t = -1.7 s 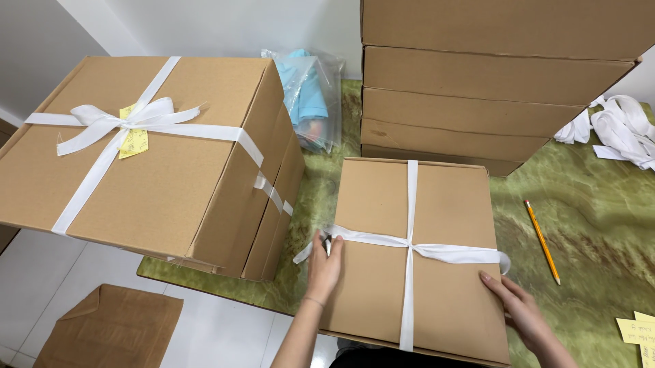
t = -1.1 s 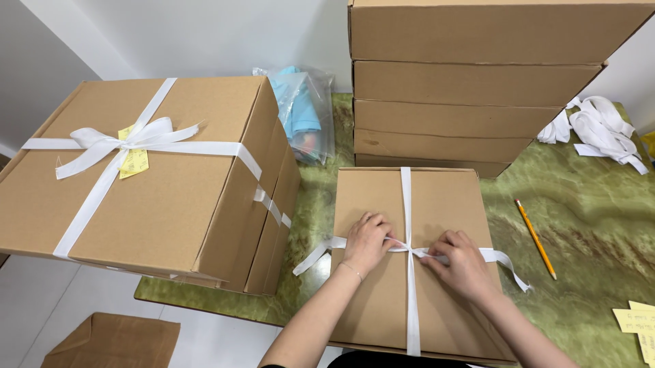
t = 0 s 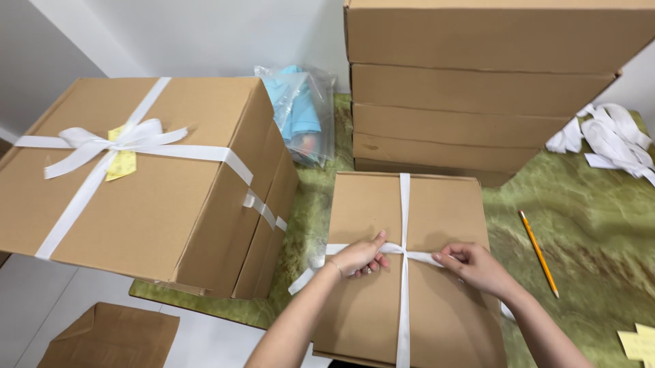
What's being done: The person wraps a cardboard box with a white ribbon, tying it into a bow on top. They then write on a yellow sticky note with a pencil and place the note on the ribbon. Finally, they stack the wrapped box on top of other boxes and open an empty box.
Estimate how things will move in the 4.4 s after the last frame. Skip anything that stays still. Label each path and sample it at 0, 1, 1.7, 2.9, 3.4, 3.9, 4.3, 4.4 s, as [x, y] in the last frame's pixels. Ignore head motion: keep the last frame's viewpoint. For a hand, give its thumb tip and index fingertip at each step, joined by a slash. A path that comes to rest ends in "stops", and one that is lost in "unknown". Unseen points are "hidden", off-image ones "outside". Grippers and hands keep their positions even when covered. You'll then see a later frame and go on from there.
left hand: [381, 233]/[384, 267] [385, 252]/[384, 269] [413, 244]/[408, 233] [399, 256]/[405, 243] [356, 261]/[364, 257] [348, 268]/[347, 250] [368, 279]/[368, 279] [372, 286]/[372, 286]
right hand: [439, 260]/[438, 267] [460, 265]/[465, 275] [408, 237]/[405, 222] [410, 257]/[408, 261] [438, 276]/[436, 274] [443, 277]/[436, 244] [427, 265]/[424, 250] [427, 264]/[427, 257]

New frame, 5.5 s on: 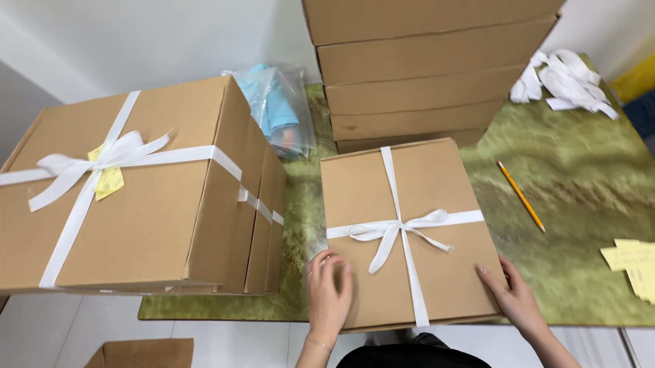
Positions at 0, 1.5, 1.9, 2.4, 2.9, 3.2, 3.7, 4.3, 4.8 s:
yellow sticky note: hidden [632, 256] [621, 258] [605, 235] [484, 238] [446, 250] [453, 266] stops
orange pencil: [521, 195] [521, 195] [521, 195] [521, 195] [521, 195] [521, 195] [570, 254] [507, 272] [504, 277]
left hand: [347, 270]/[343, 265] [529, 245]/[529, 244] [573, 240]/[572, 240] [616, 221]/[599, 218] [454, 232]/[464, 240] [430, 264]/[427, 260] [430, 280]/[417, 280] [433, 279]/[412, 276] [423, 276]/[411, 276]
right hand: [484, 268]/[486, 257] [638, 264]/[645, 263] [647, 254]/[653, 260] [603, 204]/[604, 218] [522, 208]/[540, 220] [504, 226]/[522, 232] [495, 245]/[500, 241] [444, 261]/[461, 278] [440, 264]/[458, 281]

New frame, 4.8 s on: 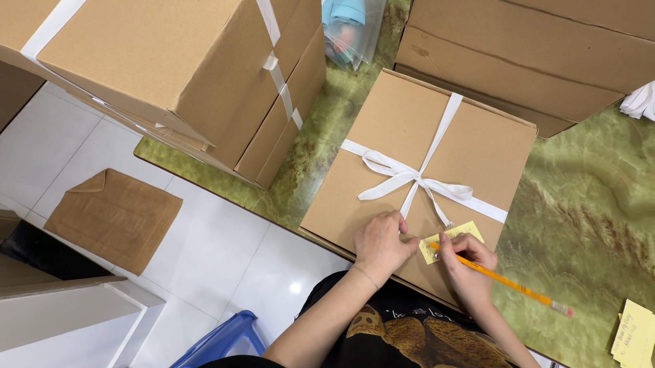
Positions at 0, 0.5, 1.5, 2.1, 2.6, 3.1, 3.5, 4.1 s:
orange pencil: [501, 279] [501, 274] [503, 278] [506, 280] [507, 280] [515, 280] stops
right hand: [442, 237]/[452, 261] [443, 239]/[458, 265] [452, 241]/[467, 267] [455, 242]/[470, 268] [459, 240]/[472, 268] [465, 238]/[475, 267] [459, 238]/[467, 265] [466, 241]/[475, 267]

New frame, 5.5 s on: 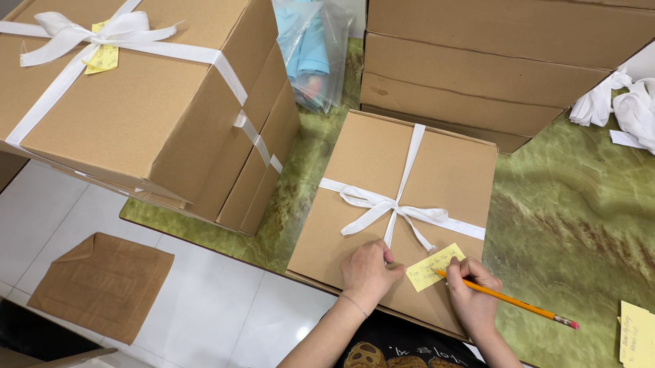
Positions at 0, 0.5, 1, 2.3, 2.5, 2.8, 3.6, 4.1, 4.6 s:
right hand: [455, 262]/[464, 287] [454, 260]/[461, 285] [451, 256]/[458, 282] [461, 261]/[471, 284] [460, 259]/[468, 283] [462, 257]/[471, 283] [463, 255]/[470, 280] [466, 254]/[472, 278] [469, 255]/[478, 279]

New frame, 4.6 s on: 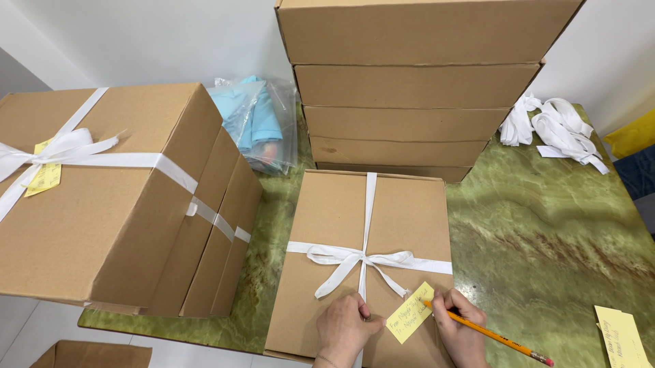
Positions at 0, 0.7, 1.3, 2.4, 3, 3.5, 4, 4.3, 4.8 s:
orange pencil: [487, 332] [485, 327] [486, 327] [488, 332] [490, 335] [466, 343] [454, 348] [457, 350] [459, 351]
left hand: [380, 322]/[366, 320] [375, 319]/[365, 317] [399, 317]/[383, 307] [398, 318]/[384, 308] [398, 318]/[384, 309] [382, 315]/[384, 305] stops
right hand: [437, 295]/[450, 319] [441, 289]/[450, 316] [435, 288]/[447, 312] [437, 291]/[450, 316] [438, 291]/[451, 316] [404, 316]/[417, 334] [395, 326]/[414, 345] [399, 323]/[416, 345] [403, 323]/[421, 346]

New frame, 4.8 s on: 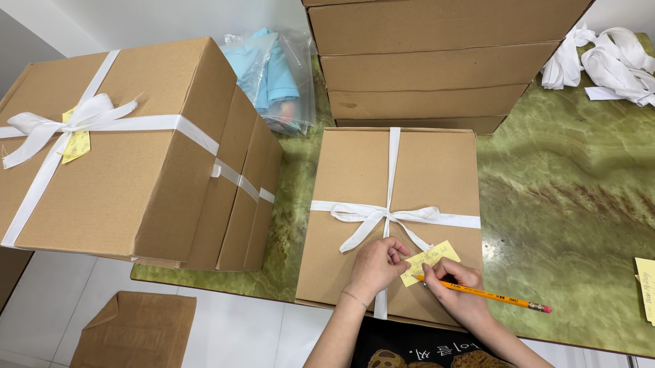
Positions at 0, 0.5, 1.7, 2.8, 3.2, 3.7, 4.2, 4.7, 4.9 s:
orange pencil: [482, 293] [486, 293] [492, 292] [497, 295] [498, 296] [494, 294] [510, 287] stops
right hand: [425, 269]/[443, 289] [427, 268]/[444, 286] [434, 265]/[451, 286] [441, 262]/[459, 284] [442, 262]/[461, 285] [440, 261]/[455, 283] [448, 258]/[465, 279] [447, 258]/[464, 280] [453, 257]/[470, 281]

